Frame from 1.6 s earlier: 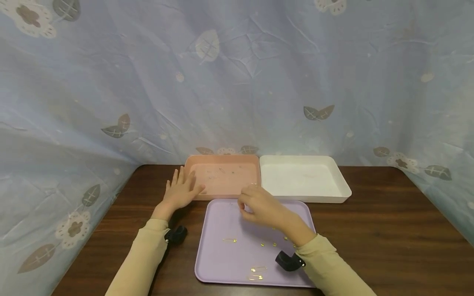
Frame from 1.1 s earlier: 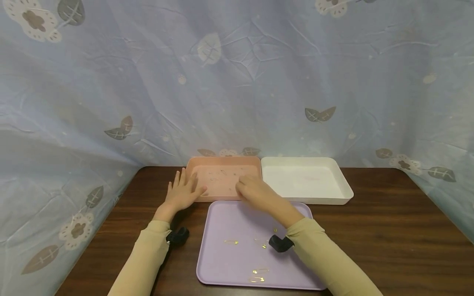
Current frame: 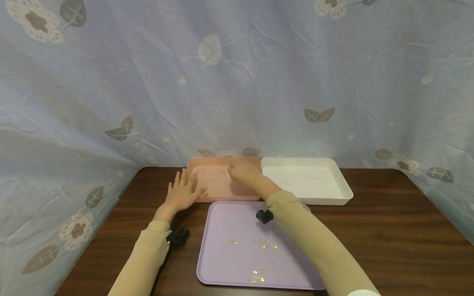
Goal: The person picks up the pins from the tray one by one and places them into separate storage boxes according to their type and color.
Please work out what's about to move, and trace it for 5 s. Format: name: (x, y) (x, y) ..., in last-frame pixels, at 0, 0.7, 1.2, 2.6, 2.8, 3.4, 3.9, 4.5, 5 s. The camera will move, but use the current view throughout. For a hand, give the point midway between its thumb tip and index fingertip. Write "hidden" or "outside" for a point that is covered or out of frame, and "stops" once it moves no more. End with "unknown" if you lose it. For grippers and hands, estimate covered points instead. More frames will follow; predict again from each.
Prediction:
right hand: (233, 173) (234, 168) (243, 171) (297, 186) (303, 187) (316, 182) (321, 178) stops

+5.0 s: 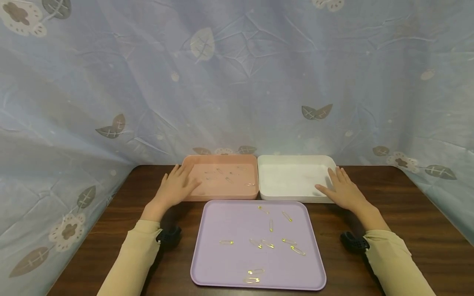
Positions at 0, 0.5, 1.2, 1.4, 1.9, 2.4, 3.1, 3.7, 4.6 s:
gold safety pin: (227, 243) (227, 243) (227, 243) (227, 243) (227, 243) (228, 242) (227, 245) (231, 236) (235, 220)
left hand: (197, 171) (207, 179) (226, 205) (226, 218) (224, 239) (222, 242) (221, 243) (225, 234) (227, 219)

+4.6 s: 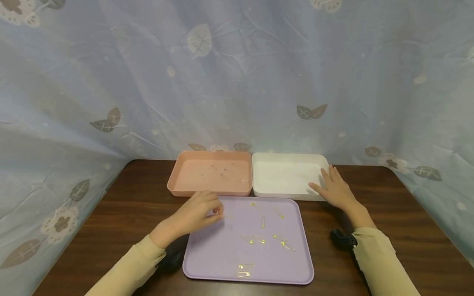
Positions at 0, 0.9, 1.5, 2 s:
gold safety pin: (228, 216) (258, 184) (272, 168) (277, 161)
left hand: (221, 216) (250, 185) (266, 168) (272, 161)

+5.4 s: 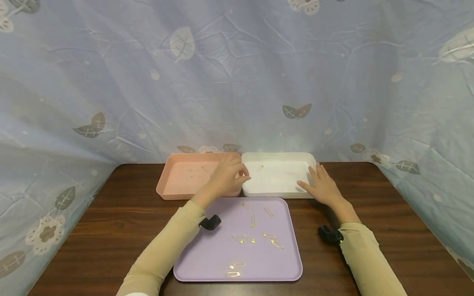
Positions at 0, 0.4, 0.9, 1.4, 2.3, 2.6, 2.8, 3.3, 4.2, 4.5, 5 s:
gold safety pin: (238, 239) (238, 239) (238, 239) (238, 239) (239, 240) (239, 242) (239, 241) (241, 239) (245, 216) (249, 209) (261, 192)
left hand: (247, 176) (245, 189) (242, 207) (239, 222) (233, 235) (232, 235) (232, 235) (232, 234) (235, 215) (241, 206) (252, 191)

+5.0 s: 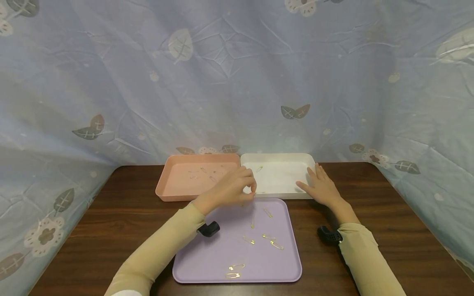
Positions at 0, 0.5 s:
gold safety pin: (261, 192) (266, 176)
left hand: (251, 191) (258, 176)

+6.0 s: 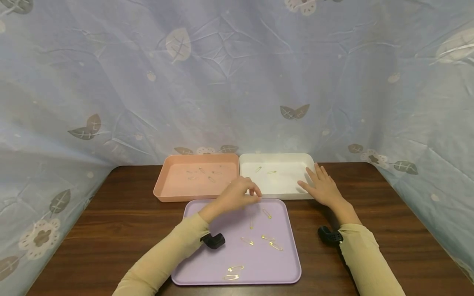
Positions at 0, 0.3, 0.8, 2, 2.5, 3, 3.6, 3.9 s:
gold safety pin: (267, 214) (267, 214) (267, 214) (266, 219) (268, 213) (275, 201) (282, 182) (282, 173)
left hand: (260, 198) (263, 205) (264, 209) (260, 216) (260, 212) (267, 199) (274, 183) (275, 174)

